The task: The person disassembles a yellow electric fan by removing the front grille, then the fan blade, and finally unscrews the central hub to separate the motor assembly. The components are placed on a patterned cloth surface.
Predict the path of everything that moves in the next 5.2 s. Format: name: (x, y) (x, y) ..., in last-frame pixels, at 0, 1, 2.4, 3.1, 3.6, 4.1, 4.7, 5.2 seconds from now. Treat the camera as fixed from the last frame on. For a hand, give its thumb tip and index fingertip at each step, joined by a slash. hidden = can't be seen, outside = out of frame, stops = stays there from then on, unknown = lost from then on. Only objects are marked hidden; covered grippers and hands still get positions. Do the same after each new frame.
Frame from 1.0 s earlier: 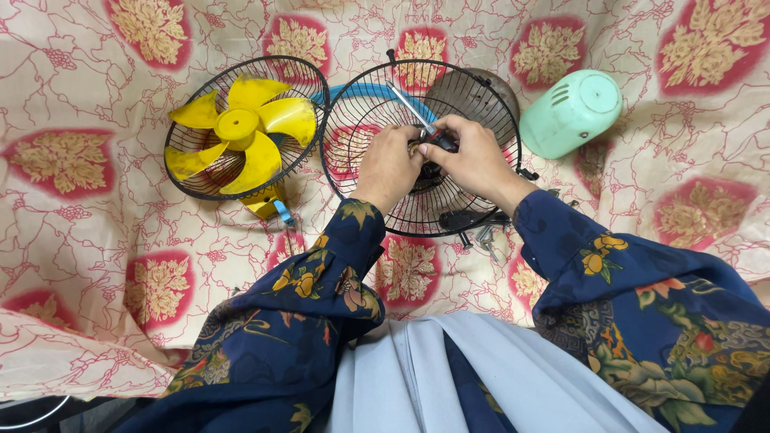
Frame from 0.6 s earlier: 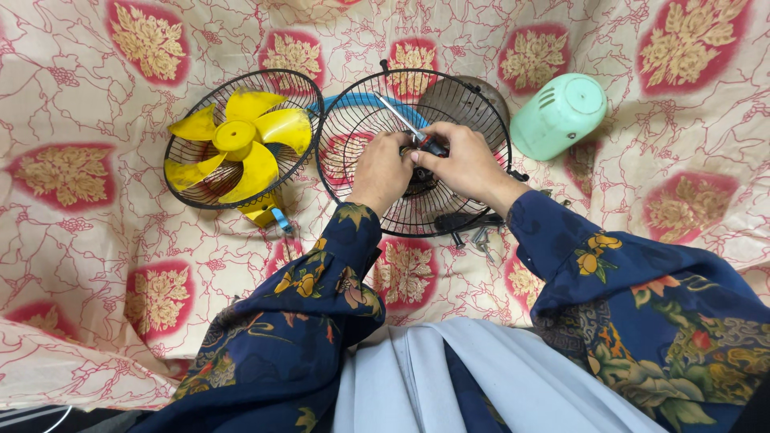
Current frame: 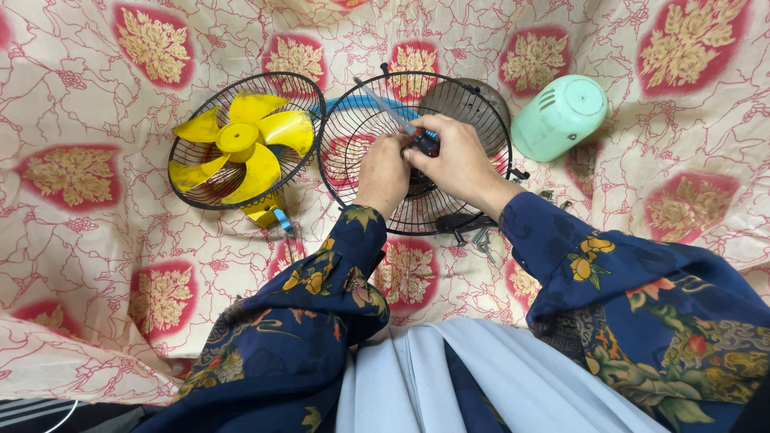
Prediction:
screwdriver with black and red handle: (411, 130) (419, 131) (414, 124) (428, 113) (504, 106) (519, 130) (526, 132) (522, 143)
left hand: (407, 156)/(409, 142) (414, 151)/(405, 145) (415, 156)/(404, 141) (411, 164)/(398, 131) (333, 156)/(295, 127) (324, 167)/(318, 132) (323, 164)/(320, 127) (341, 157)/(318, 113)
right hand: (412, 156)/(412, 128) (418, 150)/(420, 128) (410, 144)/(424, 131) (428, 136)/(421, 120) (492, 131)/(511, 111) (500, 154)/(501, 143) (502, 155)/(505, 144) (498, 152)/(503, 152)

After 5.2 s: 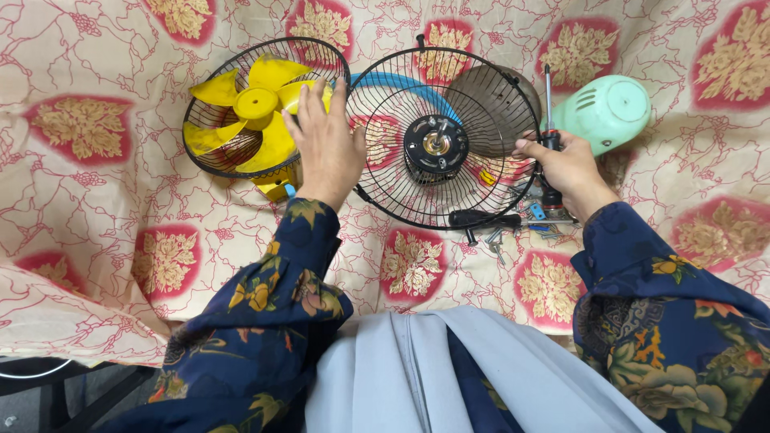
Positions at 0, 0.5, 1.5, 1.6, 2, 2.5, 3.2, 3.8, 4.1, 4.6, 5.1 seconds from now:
screwdriver with black and red handle: (550, 137) (539, 156) (513, 188) (517, 185) (532, 155) (534, 101) (468, 94) (449, 106) (442, 107) (434, 116) (462, 136)
black wire fan grille with motor: (439, 142) (437, 139) (483, 121) (485, 119) (478, 116) (444, 110) (398, 146) (392, 152) (389, 150) (385, 160) (391, 164)
yellow fan blade in wire grille: (259, 106) (259, 106) (259, 106) (259, 106) (259, 106) (259, 106) (259, 106) (257, 100) (260, 94) (290, 102) (290, 102)
left hand: (359, 130)/(340, 80) (449, 132)/(438, 127) (461, 81)/(466, 85) (451, 86)/(459, 85) (421, 107)/(435, 102) (407, 117)/(425, 107) (373, 144)/(396, 138) (347, 163)/(374, 157) (323, 179)/(350, 173) (349, 199)/(323, 229) (414, 179)/(389, 104)
right hand: (523, 144)/(529, 144) (534, 130)/(521, 151) (529, 126)/(488, 148) (546, 122)/(490, 144) (529, 124)/(511, 133) (490, 117)/(503, 87) (416, 126)/(448, 88) (403, 141)/(437, 107) (394, 143)/(437, 104) (387, 155)/(434, 104) (438, 152)/(453, 127)

